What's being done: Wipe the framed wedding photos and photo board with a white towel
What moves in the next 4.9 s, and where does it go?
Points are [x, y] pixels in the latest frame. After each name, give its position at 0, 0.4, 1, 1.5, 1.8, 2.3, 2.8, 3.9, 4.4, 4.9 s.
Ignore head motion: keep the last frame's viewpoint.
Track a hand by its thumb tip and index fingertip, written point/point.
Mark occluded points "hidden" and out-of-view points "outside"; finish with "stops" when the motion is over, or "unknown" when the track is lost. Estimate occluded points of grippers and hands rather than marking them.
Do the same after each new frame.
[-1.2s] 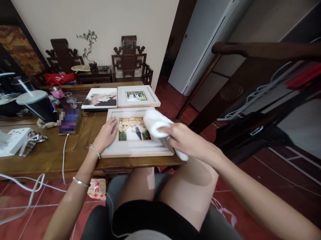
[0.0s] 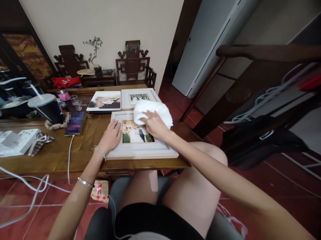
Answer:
white towel: [152, 113] [161, 137] [149, 110] [152, 142] [147, 116] [142, 135] [142, 136] [137, 111] [167, 119] [155, 103]
right hand: [149, 125]/[140, 121] [161, 151]/[147, 152] [146, 122]/[137, 120] [158, 157]/[140, 156] [144, 128]/[132, 124] [143, 147]/[132, 149] [140, 152]/[132, 154] [132, 123]/[130, 121] [167, 130]/[156, 133] [157, 116]/[145, 114]

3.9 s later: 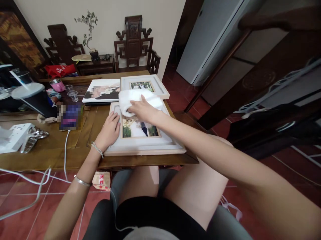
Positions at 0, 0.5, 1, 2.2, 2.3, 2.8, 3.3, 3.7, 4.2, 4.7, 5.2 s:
white towel: [138, 102] [172, 111] [159, 92] [153, 120] [156, 129] [150, 102] [152, 138] [148, 105] [149, 137] [141, 104] [142, 120]
right hand: [131, 115]/[130, 113] [171, 124]/[159, 126] [160, 108]/[147, 105] [154, 133]/[137, 132] [160, 144]/[141, 145] [148, 119]/[135, 114] [164, 155]/[141, 159] [151, 121]/[134, 119] [157, 153]/[136, 155] [140, 120]/[125, 119] [146, 131]/[126, 130]

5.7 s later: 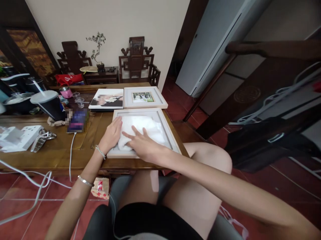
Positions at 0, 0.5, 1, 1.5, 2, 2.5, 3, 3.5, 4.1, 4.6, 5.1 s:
white towel: [140, 132] [145, 136] [185, 130] [136, 110] [166, 111] [177, 101] [169, 130] [159, 112] [158, 142] [150, 113] [151, 141]
right hand: [140, 147]/[127, 148] [146, 154]/[132, 153] [181, 144]/[169, 145] [134, 121]/[127, 121] [165, 121]/[156, 122] [186, 118]/[172, 116] [169, 143]/[157, 141] [155, 125]/[145, 119] [163, 160]/[143, 158] [149, 127]/[137, 123] [158, 156]/[139, 154]

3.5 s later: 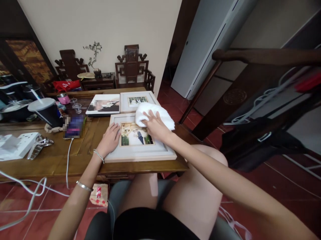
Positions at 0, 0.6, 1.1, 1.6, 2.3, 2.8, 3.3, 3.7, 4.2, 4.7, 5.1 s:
white towel: [153, 115] [153, 145] [145, 117] [147, 144] [144, 143] [134, 129] [152, 139] [171, 140] [156, 112] [140, 113] [161, 115]
left hand: [120, 132]/[122, 127] [119, 132]/[120, 126] [120, 132]/[121, 126] [119, 132]/[121, 126] [118, 133]/[121, 126] [116, 125]/[117, 119] [118, 132]/[122, 127] [118, 132]/[122, 127] [119, 132]/[123, 128] [119, 132]/[123, 128] [114, 135]/[122, 127]
right hand: [151, 128]/[141, 123] [158, 162]/[140, 161] [144, 131]/[133, 127] [154, 159]/[135, 158] [150, 157]/[133, 162] [126, 142]/[117, 139] [150, 156]/[137, 158] [167, 159]/[155, 159] [160, 120]/[150, 116] [136, 124]/[131, 124] [162, 126]/[151, 126]

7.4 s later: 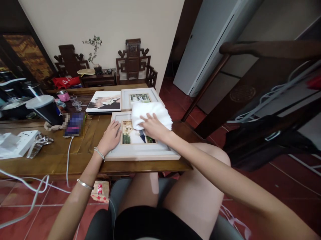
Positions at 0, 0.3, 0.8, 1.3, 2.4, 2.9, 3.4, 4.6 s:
white towel: [150, 115] [156, 142] [150, 113] [154, 146] [146, 135] [137, 128] [152, 138] [133, 112]
left hand: [121, 131]/[122, 124] [121, 130]/[122, 125] [121, 130]/[121, 124] [121, 130]/[122, 124] [120, 130]/[122, 124] [119, 124]/[119, 117] [120, 130]/[121, 125] [121, 130]/[124, 125]
right hand: [148, 127]/[139, 125] [163, 159]/[146, 160] [151, 125]/[138, 120] [160, 164]/[143, 164] [150, 148]/[136, 146] [132, 139]/[123, 139] [148, 151]/[139, 156] [128, 122]/[125, 122]

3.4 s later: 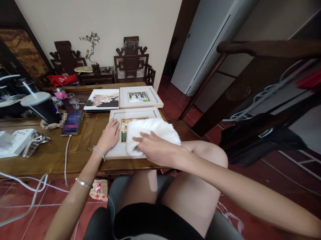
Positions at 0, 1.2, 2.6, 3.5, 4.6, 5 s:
white towel: [151, 135] [132, 110] [170, 130] [151, 139] [161, 130] [152, 123]
right hand: [147, 149]/[138, 153] [127, 120]/[123, 120] [170, 142]/[157, 142] [148, 155]/[137, 156] [159, 144]/[148, 146] [150, 136]/[137, 131]

